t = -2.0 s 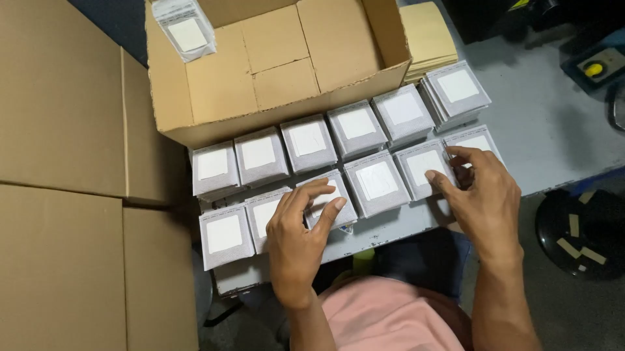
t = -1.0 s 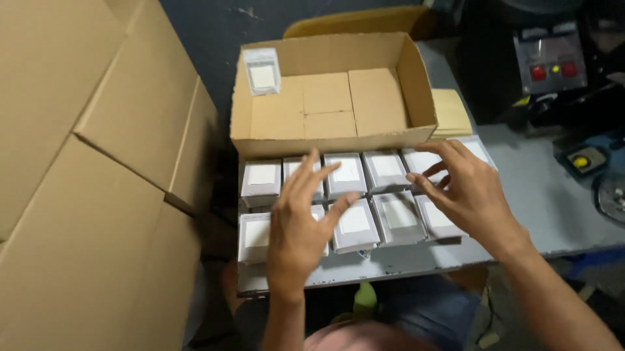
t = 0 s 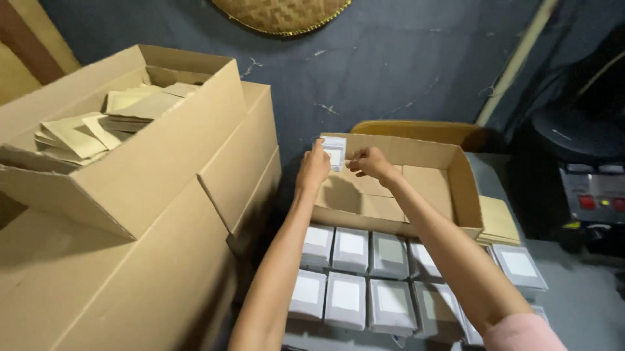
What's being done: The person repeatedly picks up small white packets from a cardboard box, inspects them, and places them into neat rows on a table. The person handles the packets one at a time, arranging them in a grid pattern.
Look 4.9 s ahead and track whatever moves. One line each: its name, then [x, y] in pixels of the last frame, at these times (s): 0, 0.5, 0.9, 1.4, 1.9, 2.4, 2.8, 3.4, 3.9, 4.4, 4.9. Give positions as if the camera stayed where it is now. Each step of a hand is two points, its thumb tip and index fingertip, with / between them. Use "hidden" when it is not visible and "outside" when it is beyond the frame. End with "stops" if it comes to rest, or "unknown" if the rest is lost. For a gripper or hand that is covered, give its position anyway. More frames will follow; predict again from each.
small white packet: [333, 157] [335, 157] [335, 158] [336, 157] [356, 198] [393, 262] [405, 267] [412, 282] [407, 308] [402, 281] [406, 285]
left hand: [324, 157]/[323, 142] [327, 151]/[326, 138] [328, 152]/[326, 138] [320, 148]/[325, 138] [342, 183]/[340, 181] [373, 238]/[377, 245] [397, 272]/[389, 285] [403, 278]/[393, 292] [379, 257]/[391, 270] [393, 274]/[389, 283] [404, 294]/[388, 275]
right hand: [349, 165]/[350, 158] [343, 163]/[346, 157] [343, 167]/[343, 161] [345, 158]/[345, 156] [365, 199]/[363, 196] [400, 237]/[394, 243] [442, 243]/[432, 244] [439, 255]/[438, 235] [410, 285]/[420, 250] [418, 286]/[428, 258] [416, 292]/[433, 256]

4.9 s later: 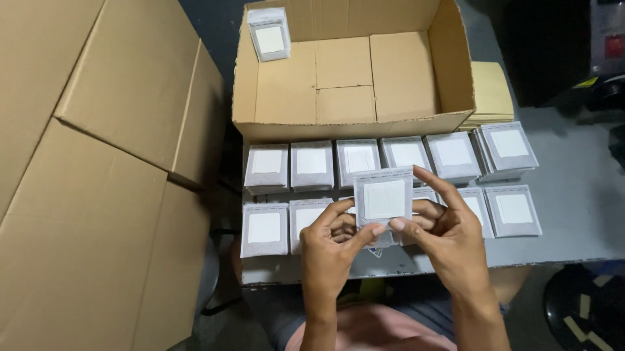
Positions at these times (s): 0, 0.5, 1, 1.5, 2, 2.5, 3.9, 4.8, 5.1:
small white packet: [384, 199] [389, 237] [387, 241] [385, 242] [368, 219] [385, 226] [493, 191] [463, 212] [462, 211]
left hand: [381, 228]/[359, 204] [372, 231]/[344, 186] [382, 238]/[356, 195] [379, 240]/[355, 199] [361, 227]/[334, 195] [355, 228]/[331, 192] [381, 241]/[375, 223] [393, 244]/[388, 222] [392, 241]/[387, 221]
right hand: [395, 226]/[416, 170] [399, 225]/[409, 189] [384, 220]/[394, 176] [383, 213]/[387, 187] [375, 223]/[384, 176] [377, 238]/[384, 175] [512, 202]/[550, 172] [482, 220]/[517, 191] [484, 219]/[511, 194]

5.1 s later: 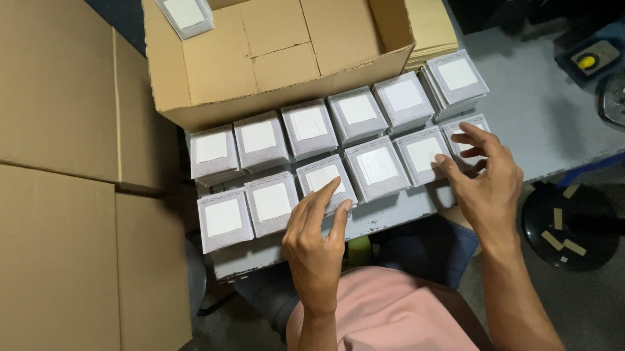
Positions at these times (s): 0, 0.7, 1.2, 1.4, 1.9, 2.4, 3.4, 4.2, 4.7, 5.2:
small white packet: [185, 13] [185, 13] [185, 13] [185, 13] [185, 13] [180, 8] [228, 90] [305, 165] [331, 208] [327, 185]
left hand: [348, 201]/[338, 182] [334, 199]/[321, 164] [190, 77]/[183, 62] [179, 56]/[176, 35] [143, 6]/outside [153, 3]/outside [186, 82]/[191, 64] [292, 188]/[277, 170] [300, 189]/[305, 186] [314, 216]/[295, 191]
right hand: [439, 159]/[461, 126] [424, 107]/[429, 153] [318, 55]/[311, 44] [271, 49]/[271, 44] [210, 15]/[208, 2] [189, 6]/outside [232, 69]/[246, 70] [312, 172]/[320, 141] [320, 182]/[323, 185] [332, 176]/[341, 182]

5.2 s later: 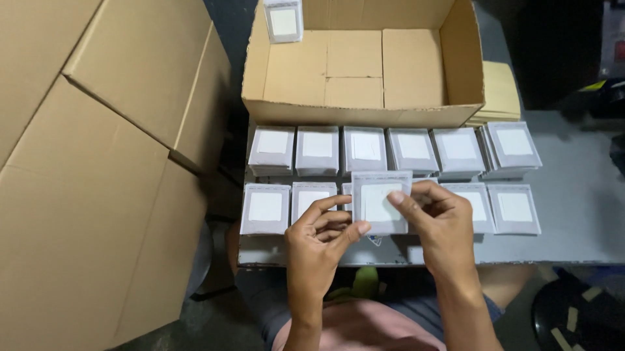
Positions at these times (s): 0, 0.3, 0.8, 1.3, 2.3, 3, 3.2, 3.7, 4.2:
small white packet: [382, 203] [369, 203] [372, 219] [379, 246] [367, 236] [374, 218] [382, 222] [372, 218] [357, 222]
left hand: [367, 226]/[352, 199] [356, 224]/[340, 203] [340, 224]/[332, 205] [376, 243]/[355, 205] [358, 220]/[350, 205] [354, 218]/[327, 193] [345, 222]/[324, 191] [358, 225]/[331, 199] [341, 220]/[343, 228]
right hand: [392, 195]/[398, 204] [378, 207]/[382, 192] [376, 231]/[382, 229] [370, 226]/[381, 192] [376, 215]/[389, 182] [372, 226]/[385, 185] [376, 232]/[387, 185] [372, 241]/[382, 190] [372, 241]/[374, 220]

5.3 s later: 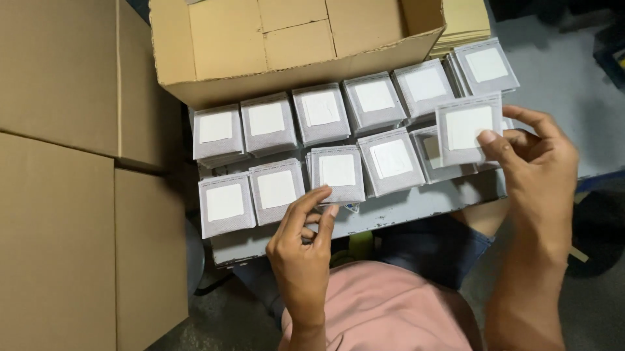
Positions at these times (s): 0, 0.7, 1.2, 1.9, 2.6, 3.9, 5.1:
small white packet: [470, 129] [444, 148] stops
left hand: [334, 209]/[328, 194] [334, 205]/[329, 190] [335, 206]/[327, 194] [326, 215]/[304, 187] [335, 234]/[328, 231] [326, 226]/[322, 242] [333, 233]/[325, 223]
right hand: [484, 132]/[500, 110] [456, 150]/[467, 125] [461, 141]/[476, 125] [341, 211]/[326, 185] [332, 221]/[317, 176] [339, 225]/[317, 177] [362, 191]/[354, 147]

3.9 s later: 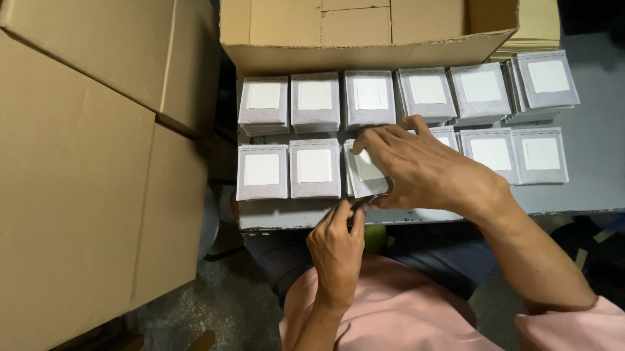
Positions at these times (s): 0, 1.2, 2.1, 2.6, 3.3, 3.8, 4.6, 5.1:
left hand: [358, 208]/[353, 223] [367, 215]/[361, 204] [336, 156]/[327, 137] outside outside outside outside outside
right hand: [374, 209]/[362, 157] [411, 175]/[413, 130] [539, 131]/[537, 121] [435, 21]/[432, 9] outside outside outside outside

